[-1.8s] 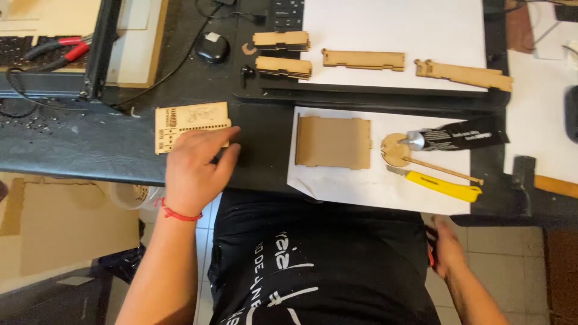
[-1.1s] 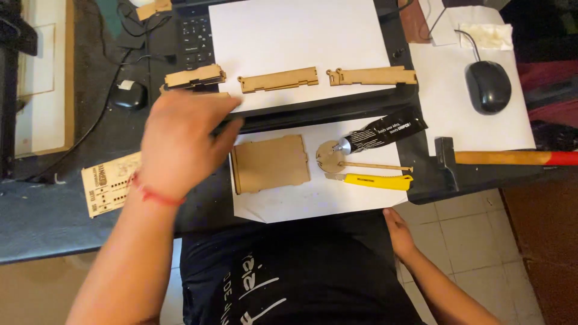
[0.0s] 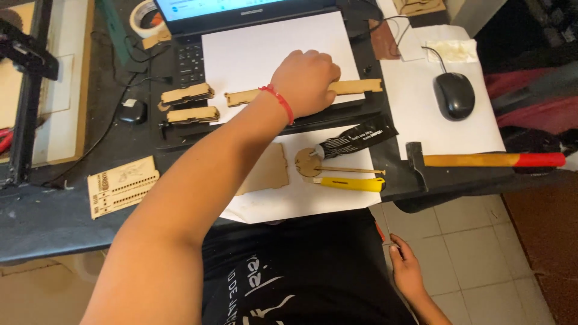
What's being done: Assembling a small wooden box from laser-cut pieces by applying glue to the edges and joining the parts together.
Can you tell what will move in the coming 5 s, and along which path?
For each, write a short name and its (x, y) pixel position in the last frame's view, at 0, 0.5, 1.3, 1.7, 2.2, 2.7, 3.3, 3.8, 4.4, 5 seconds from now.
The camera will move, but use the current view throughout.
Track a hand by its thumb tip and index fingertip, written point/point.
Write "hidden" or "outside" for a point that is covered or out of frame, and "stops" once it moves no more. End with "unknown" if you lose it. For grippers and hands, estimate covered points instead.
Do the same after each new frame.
long notched wooden side strip: (348, 88) (217, 111) (293, 193) (329, 211) (312, 192) (316, 196) (315, 197) (314, 198) (296, 212) (236, 241)
thin wooden glue stick: (350, 170) (350, 170) (333, 167) (332, 168) (335, 165) (336, 165) (330, 164) (325, 165) (321, 167) (325, 163)
left hand: (330, 89)/(320, 89) (215, 137)/(200, 119) (285, 217)/(285, 210) (316, 229)/(315, 210) (297, 209)/(290, 199) (300, 213)/(295, 201) (298, 213)/(295, 201) (299, 214)/(294, 199) (284, 227)/(286, 211) (234, 257)/(243, 242)
right hand: (394, 247)/(392, 236) (379, 227)/(379, 218) (345, 174)/(344, 165) (348, 173)/(345, 168) (349, 167)/(345, 164) (344, 174)/(341, 167) (348, 178)/(337, 167) (345, 177)/(329, 169) (343, 173)/(328, 171) (339, 169)/(330, 163)

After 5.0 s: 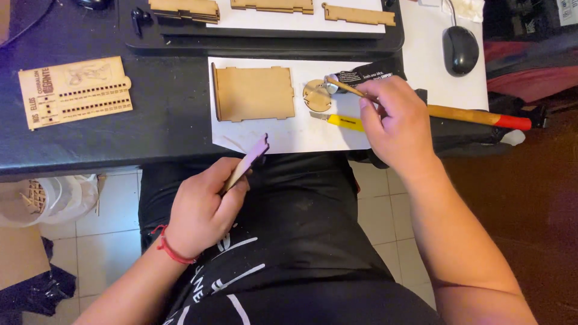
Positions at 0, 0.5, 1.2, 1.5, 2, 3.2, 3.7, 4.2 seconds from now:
long notched wooden side strip: (244, 166) (243, 168) (239, 171) (238, 171) (238, 151) (295, 134) (295, 137) (298, 143)
thin wooden glue stick: (352, 90) (337, 102) (348, 83) (354, 74) (370, 71) (353, 105) (356, 103) (358, 114)
left hand: (240, 183)/(248, 170) (239, 188)/(246, 173) (238, 188)/(246, 173) (236, 188)/(245, 171) (232, 172)/(241, 180) (280, 155)/(292, 156) (285, 161)/(294, 164) (284, 163)/(292, 169)
right hand: (365, 98)/(359, 89) (347, 112)/(343, 106) (366, 94)/(351, 86) (368, 94)/(355, 87) (382, 93)/(381, 81) (375, 110)/(364, 104) (381, 105)/(368, 103) (371, 117)/(357, 112)

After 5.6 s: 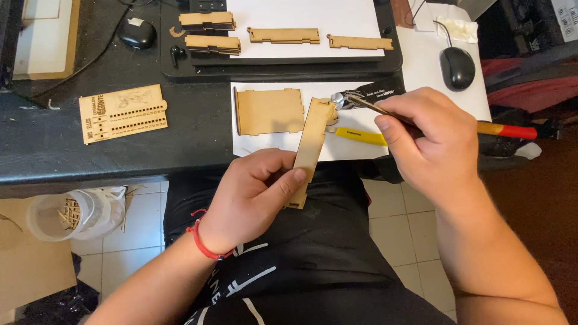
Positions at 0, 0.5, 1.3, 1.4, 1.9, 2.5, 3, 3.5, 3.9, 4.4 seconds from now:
long notched wooden side strip: (310, 150) (308, 149) (303, 145) (302, 146) (300, 146) (299, 145) (296, 144) (297, 141) (297, 138) (298, 131)
thin wooden glue stick: (373, 107) (366, 109) (356, 101) (354, 103) (357, 111) (377, 80) (344, 130) (337, 137) (337, 152) (336, 162)
left hand: (302, 169)/(282, 192) (302, 169)/(284, 191) (295, 165)/(280, 187) (296, 166)/(275, 189) (293, 165)/(272, 188) (293, 165)/(271, 186) (288, 157)/(289, 155) (288, 156)/(288, 152) (288, 153)/(288, 152) (290, 146)/(288, 140)
right hand: (383, 113)/(380, 110) (366, 127)/(359, 117) (374, 113)/(363, 123) (374, 113)/(363, 124) (374, 130)/(377, 123) (381, 108)/(382, 103) (359, 140)/(353, 134) (349, 145)/(345, 141) (349, 159)/(344, 152) (349, 169)/(346, 164)

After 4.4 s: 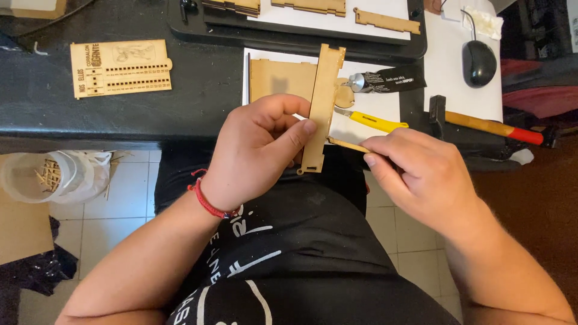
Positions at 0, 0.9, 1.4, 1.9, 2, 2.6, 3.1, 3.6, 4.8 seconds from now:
long notched wooden side strip: (322, 108) (320, 107) (323, 110) (323, 111) (323, 111) (322, 112) (323, 109) (324, 100) (337, 98)
thin wooden glue stick: (356, 147) (351, 138) (367, 101) (364, 110) (367, 104) (361, 116) (351, 143) (349, 152) (351, 160)
left hand: (311, 124)/(309, 117) (311, 120)/(315, 117) (310, 127)/(310, 122) (309, 128)/(311, 124) (309, 128)/(310, 125) (310, 128)/(311, 127) (310, 126)/(309, 124) (311, 116)/(312, 115) (320, 120)/(322, 116)
right hand: (370, 155)/(366, 150) (361, 146)/(351, 140) (388, 109)/(377, 101) (384, 116)/(372, 110) (382, 111)/(375, 102) (378, 120)/(369, 112) (367, 145)/(359, 139) (363, 155)/(357, 148) (371, 165)/(361, 159)

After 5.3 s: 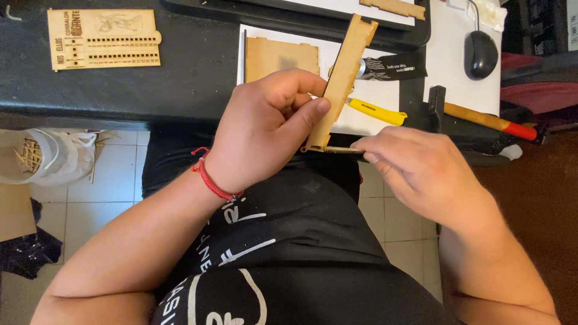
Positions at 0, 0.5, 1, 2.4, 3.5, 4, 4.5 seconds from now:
long notched wooden side strip: (340, 82) (340, 86) (342, 92) (343, 119) (346, 112) (350, 124) (349, 127)
thin wooden glue stick: (350, 150) (357, 137) (361, 136) (392, 98) (382, 118) (388, 125) (426, 98)
left hand: (323, 104)/(322, 97) (324, 100)/(327, 100) (328, 106)/(335, 105) (329, 128)/(339, 128) (330, 128)/(329, 127) (336, 134)/(340, 138) (337, 139)/(336, 141)
right hand: (370, 153)/(358, 149) (375, 142)/(362, 139) (378, 142)/(368, 136) (399, 107)/(391, 102) (395, 119)/(400, 114) (394, 125)/(402, 121) (428, 100)/(441, 98)

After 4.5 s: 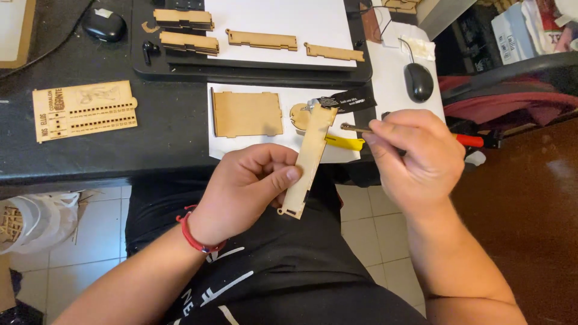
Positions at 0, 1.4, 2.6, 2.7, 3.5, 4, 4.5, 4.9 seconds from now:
long notched wooden side strip: (308, 160) (279, 155) (194, 60) (185, 67) (184, 89) (188, 93) (241, 90) (256, 105)
thin wooden glue stick: (363, 129) (356, 109) (347, 127) stops
left hand: (299, 172)/(299, 173) (267, 166)/(270, 160) (176, 72)/(183, 62) (172, 77)/(177, 66) (173, 99)/(182, 91) (173, 99)/(181, 90) (205, 93)/(221, 86) (224, 106)/(238, 97)
right hand: (367, 130)/(375, 128) (364, 112)/(362, 107) (278, 122)/(276, 109) (254, 114)/(262, 100) (244, 131)/(240, 85) (260, 115)/(243, 94) (265, 120)/(265, 105) (270, 125)/(289, 89)

